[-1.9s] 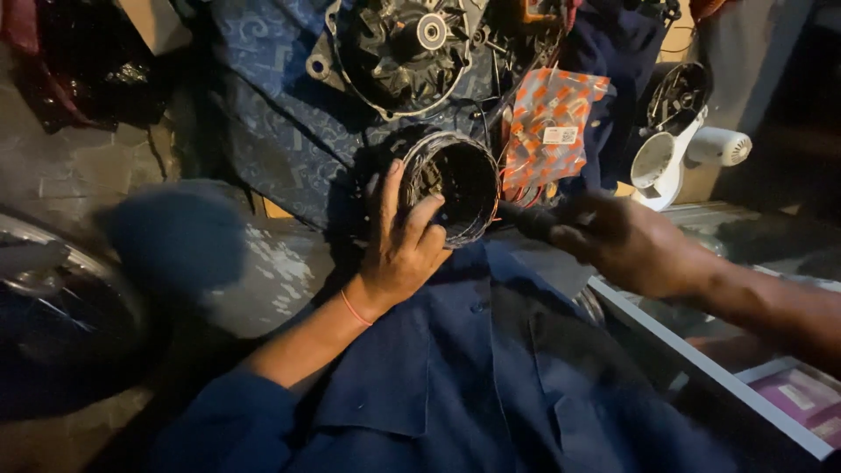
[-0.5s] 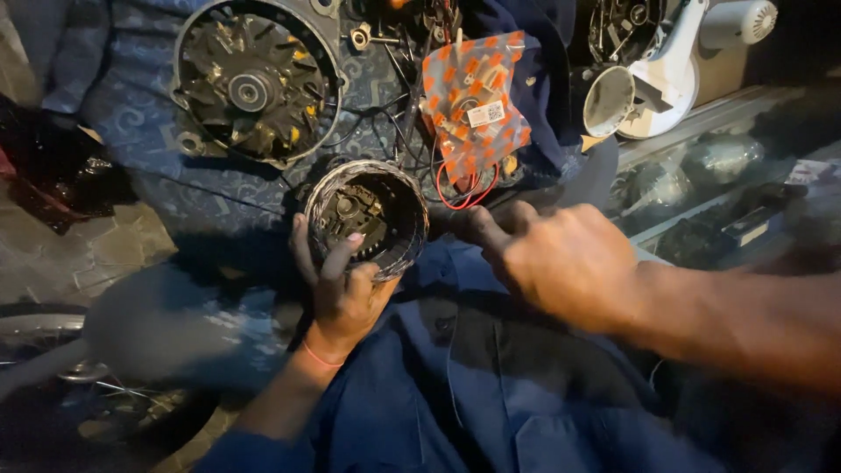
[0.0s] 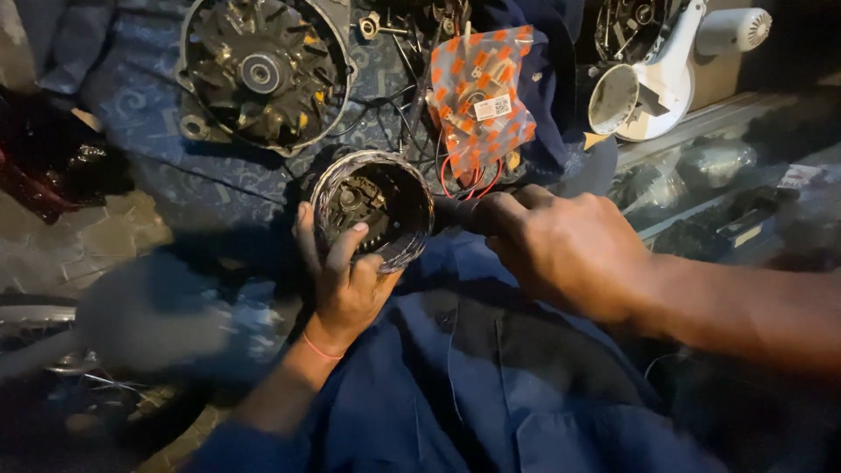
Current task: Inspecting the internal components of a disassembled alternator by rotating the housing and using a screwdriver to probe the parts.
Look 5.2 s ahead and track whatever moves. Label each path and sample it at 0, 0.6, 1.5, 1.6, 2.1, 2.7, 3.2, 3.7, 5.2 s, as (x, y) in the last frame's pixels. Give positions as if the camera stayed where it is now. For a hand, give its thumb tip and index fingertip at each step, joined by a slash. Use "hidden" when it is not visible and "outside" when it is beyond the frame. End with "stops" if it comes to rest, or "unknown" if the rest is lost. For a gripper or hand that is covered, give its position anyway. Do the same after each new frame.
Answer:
alternator housing with stator windings: (372, 210) (374, 209) (375, 206) (373, 208) (373, 206) (368, 213) (386, 224) (390, 233) (409, 249)
black-handled soldering iron: (467, 214) (467, 214) (463, 207) (463, 209) (464, 210) (472, 225) (510, 229) (567, 141) (526, 14)
left hand: (406, 245)/(376, 262) (408, 240)/(376, 257) (406, 237)/(376, 255) (405, 237)/(376, 255) (405, 237)/(375, 256) (402, 245)/(372, 264) (423, 252)/(381, 274) (433, 260)/(388, 279) (355, 253)/(346, 214)
right hand: (502, 245)/(503, 209) (534, 235)/(480, 205) (506, 242)/(479, 196) (502, 242)/(475, 201) (501, 239)/(481, 215) (486, 247)/(492, 209) (476, 236)/(456, 224) (523, 153)/(510, 120) (459, 261)/(433, 182)

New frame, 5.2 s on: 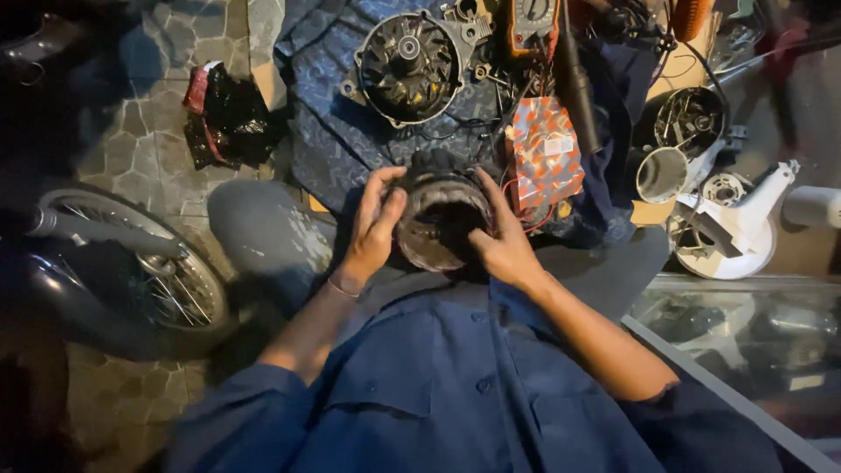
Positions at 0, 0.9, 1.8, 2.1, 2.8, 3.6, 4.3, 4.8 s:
orange patterned plastic packet: (545, 151) (545, 151) (545, 151) (545, 151) (558, 142) (544, 134) (543, 150) (543, 150)
left hand: (401, 194)/(405, 175) (399, 159)/(449, 173) (411, 194)/(403, 184) (441, 203)/(401, 187) (420, 193)/(396, 161) (432, 208)/(407, 155) (436, 211)/(415, 160) (426, 206)/(411, 167)
right hand: (475, 240)/(474, 173) (470, 214)/(479, 171) (466, 226)/(480, 173) (459, 234)/(484, 176) (501, 137)/(491, 135) (497, 146)/(504, 125) (471, 210)/(473, 173) (454, 238)/(485, 174)

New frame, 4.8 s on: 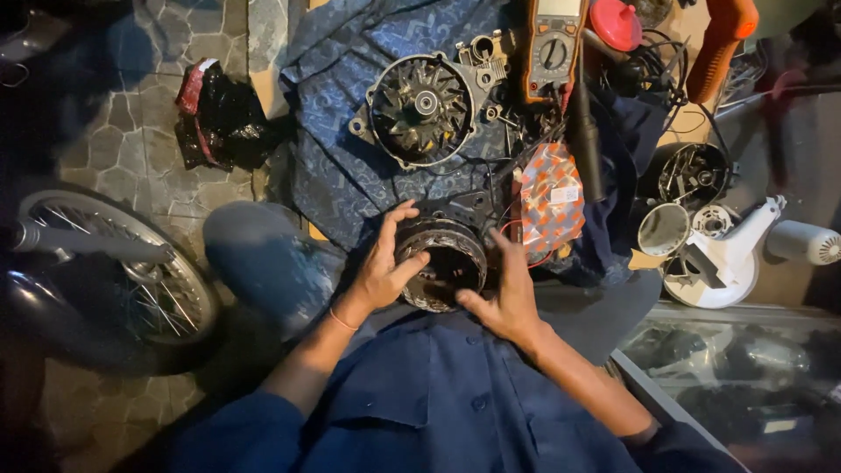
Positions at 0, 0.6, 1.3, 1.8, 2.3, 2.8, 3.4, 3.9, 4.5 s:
alternator housing with stator windings: (443, 258) (440, 262) (463, 263) (442, 271) (451, 260) (455, 246) (450, 253) (467, 267) (473, 257)
left hand: (430, 257)/(417, 215) (429, 252)/(416, 216) (420, 268)/(400, 220) (400, 272)/(401, 224) (411, 239)/(410, 202) (426, 249)/(401, 207) (432, 247)/(413, 215) (441, 260)/(419, 196) (424, 227)/(438, 207)
right hand: (457, 291)/(491, 226) (451, 266)/(485, 193) (508, 241)/(499, 199) (533, 247)/(510, 219) (487, 269)/(473, 235) (488, 260)/(467, 240) (462, 294)/(490, 196) (503, 312)/(514, 191) (483, 292)/(516, 179)

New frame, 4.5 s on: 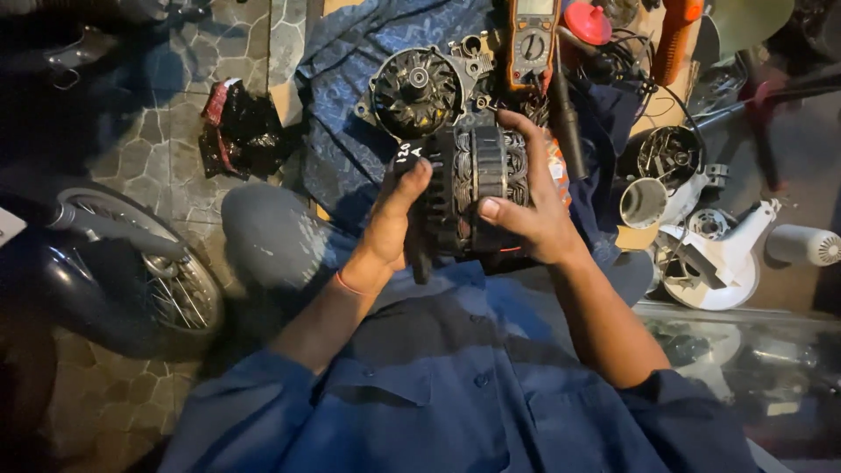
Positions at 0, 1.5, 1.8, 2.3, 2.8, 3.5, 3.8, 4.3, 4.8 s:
alternator housing with stator windings: (468, 192) (473, 203) (472, 202) (471, 206) (468, 201) (465, 200) (454, 203) (458, 209) (474, 221)
left hand: (424, 167)/(437, 160) (425, 166)/(457, 155) (429, 167)/(464, 168) (431, 160)/(474, 170) (426, 151)/(474, 151) (426, 155)/(472, 158) (436, 181)/(440, 154) (395, 198)/(432, 151) (417, 217)/(424, 170)
right hand: (476, 209)/(500, 113) (471, 274)/(517, 128) (478, 260)/(505, 144) (471, 255)/(495, 141) (473, 264)/(491, 117) (471, 255)/(483, 131) (456, 270)/(482, 130) (487, 251)/(487, 211) (518, 228)/(505, 177)

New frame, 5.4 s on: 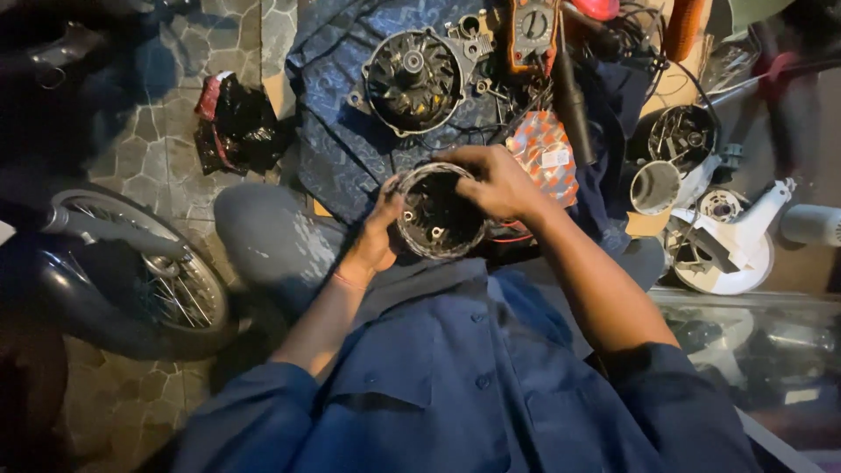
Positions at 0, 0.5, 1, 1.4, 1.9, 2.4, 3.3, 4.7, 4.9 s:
alternator housing with stator windings: (440, 212) (444, 210) (444, 200) (436, 202) (432, 210) (427, 202) (457, 207) (440, 191) (438, 190)
left hand: (396, 195)/(405, 172) (415, 202)/(401, 171) (455, 207)/(409, 137) (429, 219)/(406, 163) (437, 231)/(407, 168) (429, 214)/(402, 154) (386, 179)/(403, 173) (438, 187)/(398, 163) (437, 185)/(397, 157)
right hand: (468, 191)/(439, 165) (463, 194)/(432, 169) (469, 190)/(450, 136) (455, 205)/(473, 135) (439, 230)/(441, 171) (429, 223)/(450, 158) (502, 200)/(488, 198) (470, 208)/(463, 217) (461, 209)/(460, 212)

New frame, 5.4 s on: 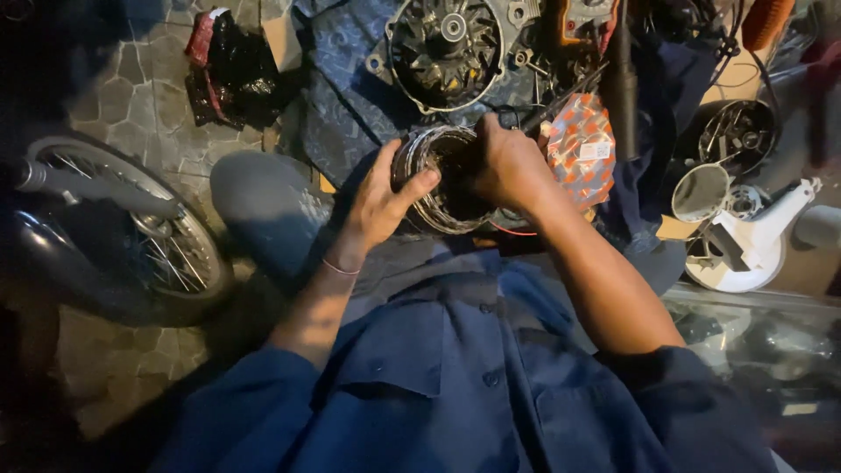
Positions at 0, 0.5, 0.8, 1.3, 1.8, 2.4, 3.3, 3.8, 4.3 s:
alternator housing with stator windings: (445, 179) (436, 181) (435, 180) (432, 177) (428, 186) (437, 190) (445, 202) (455, 178) (437, 171)
left hand: (446, 172)/(404, 136) (434, 179)/(396, 136) (430, 180)/(397, 137) (426, 180)/(392, 138) (423, 184)/(391, 139) (431, 187)/(398, 146) (396, 182)/(415, 139) (405, 162)/(414, 151) (447, 200)/(448, 208)
right hand: (476, 178)/(492, 130) (478, 143)/(476, 104) (475, 146)/(472, 105) (472, 143)/(473, 106) (465, 190)/(474, 153) (470, 178)/(461, 172) (448, 253)/(501, 145) (441, 239)/(498, 157) (447, 228)/(484, 144)

